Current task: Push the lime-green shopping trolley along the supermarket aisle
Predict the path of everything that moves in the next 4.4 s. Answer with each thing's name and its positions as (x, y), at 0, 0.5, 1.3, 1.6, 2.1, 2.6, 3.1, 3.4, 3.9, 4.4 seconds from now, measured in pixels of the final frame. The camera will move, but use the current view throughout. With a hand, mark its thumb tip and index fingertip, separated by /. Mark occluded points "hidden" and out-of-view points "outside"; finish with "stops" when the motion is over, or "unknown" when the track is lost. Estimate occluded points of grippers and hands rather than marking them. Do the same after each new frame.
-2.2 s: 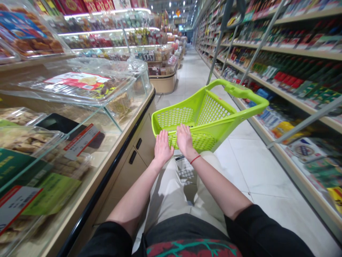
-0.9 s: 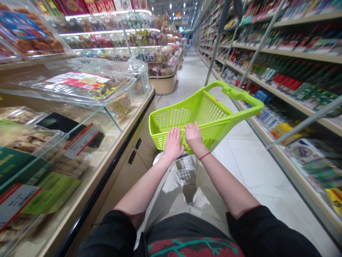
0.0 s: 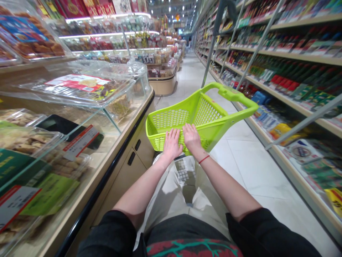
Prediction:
small patterned cleaning cloth: (206, 125) (212, 122) (209, 124) (213, 123) (196, 131) (209, 127) (206, 131) (202, 134) (216, 129) (215, 129)
left hand: (180, 145)/(180, 130) (181, 144)/(181, 130) (180, 144)/(180, 130) (179, 144)/(179, 130) (179, 145)/(179, 132) (178, 145)/(178, 132) (188, 146)/(188, 131) (188, 147)/(188, 132) (188, 148)/(188, 132) (191, 145)/(190, 131)
right hand: (184, 133)/(183, 127) (213, 121)/(210, 118) (209, 126)/(205, 119) (213, 124)/(208, 119) (195, 132)/(193, 125) (209, 128)/(204, 122) (206, 130)/(203, 124) (201, 134)/(200, 126) (217, 131)/(212, 121) (201, 136)/(197, 127)

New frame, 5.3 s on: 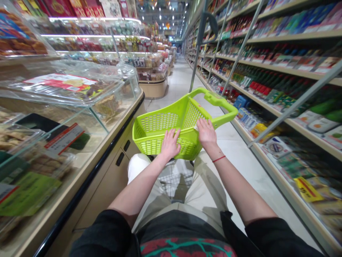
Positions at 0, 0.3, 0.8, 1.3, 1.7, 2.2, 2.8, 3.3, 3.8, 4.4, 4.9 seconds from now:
small patterned cleaning cloth: (199, 128) (192, 133) (189, 143) (185, 145) (188, 146) (186, 143) (180, 144) (184, 146) (179, 146) (182, 147) (184, 151)
left hand: (178, 144)/(180, 130) (179, 144)/(180, 130) (185, 139)/(185, 137) (186, 140)/(184, 144) (183, 142)/(186, 143) (182, 146)/(182, 139) (183, 139)/(183, 143) (168, 143)/(168, 145) (178, 138)/(175, 146) (180, 141)/(182, 139) (182, 155)/(185, 144)
right hand: (201, 129)/(197, 120) (196, 134)/(190, 126) (188, 138)/(188, 137) (190, 138)/(189, 142) (193, 134)/(194, 140) (194, 140)/(197, 138) (184, 144)/(186, 138) (197, 141)/(195, 139) (184, 141)/(181, 142) (181, 149)/(179, 147) (186, 149)/(183, 147)

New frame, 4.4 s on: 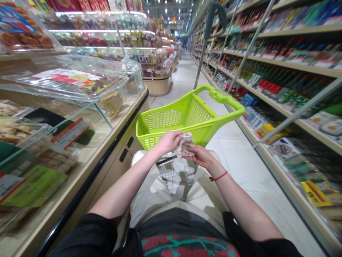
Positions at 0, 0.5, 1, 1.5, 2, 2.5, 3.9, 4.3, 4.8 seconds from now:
small patterned cleaning cloth: (185, 146) (187, 149) (180, 143) (187, 126) hidden hidden (222, 118) (196, 128) (230, 115)
left hand: (184, 139)/(186, 137) (186, 153)/(189, 143) (178, 135)/(180, 137) (178, 136)/(179, 124) (175, 133)/(180, 128) (178, 138)/(184, 127) (180, 140)/(184, 127) stops
right hand: (185, 147)/(183, 146) (190, 147)/(187, 145) (179, 150)/(177, 137) (188, 127)/(184, 120) (190, 129)/(186, 123) (189, 129)/(186, 122) (221, 119)/(216, 113) (196, 130)/(192, 123) (230, 116)/(225, 110)

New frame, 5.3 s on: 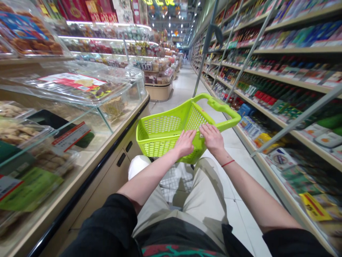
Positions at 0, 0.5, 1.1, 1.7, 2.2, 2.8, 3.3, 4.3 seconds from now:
small patterned cleaning cloth: (204, 133) (229, 122) (232, 117) (211, 127) (234, 116) (223, 126) hidden hidden
right hand: (205, 136)/(199, 128) (228, 122)/(224, 117) (232, 119)/(227, 115) (210, 130)/(205, 123) (234, 118)/(230, 113) (224, 126)/(217, 120) (216, 129)/(212, 121) (206, 133)/(201, 125)

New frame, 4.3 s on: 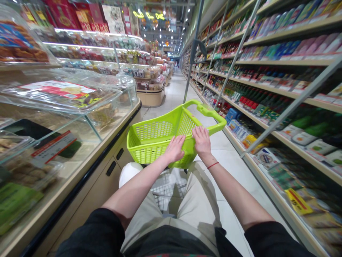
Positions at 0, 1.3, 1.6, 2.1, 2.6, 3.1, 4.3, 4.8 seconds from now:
small patterned cleaning cloth: hidden (214, 127) (198, 133) (213, 128) (210, 129) (208, 130) hidden (203, 132)
left hand: (182, 152)/(186, 136) (182, 152)/(185, 136) (182, 152)/(185, 136) (178, 152)/(183, 137) (175, 155)/(178, 138) (175, 155)/(178, 138) (176, 155)/(178, 138) (173, 155)/(175, 138)
right hand: (196, 137)/(191, 130) (216, 130)/(210, 123) (198, 136)/(194, 127) (214, 131)/(209, 124) (184, 141)/(181, 134) (208, 131)/(204, 124) (184, 141)/(181, 133) (204, 133)/(199, 127)

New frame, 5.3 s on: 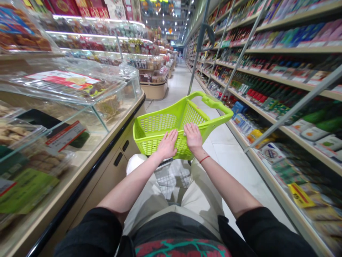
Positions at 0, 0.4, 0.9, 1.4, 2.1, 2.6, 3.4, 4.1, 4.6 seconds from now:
small patterned cleaning cloth: (203, 127) (198, 129) (188, 132) (202, 127) (186, 133) (200, 127) (204, 126) (181, 134) (186, 132)
right hand: (188, 134)/(184, 126) (200, 132)/(193, 124) (189, 133)/(184, 126) (205, 128)/(197, 122) (189, 134)/(181, 128) (200, 129)/(196, 122) (205, 127)/(201, 120) (183, 136)/(176, 129) (187, 133)/(183, 126)

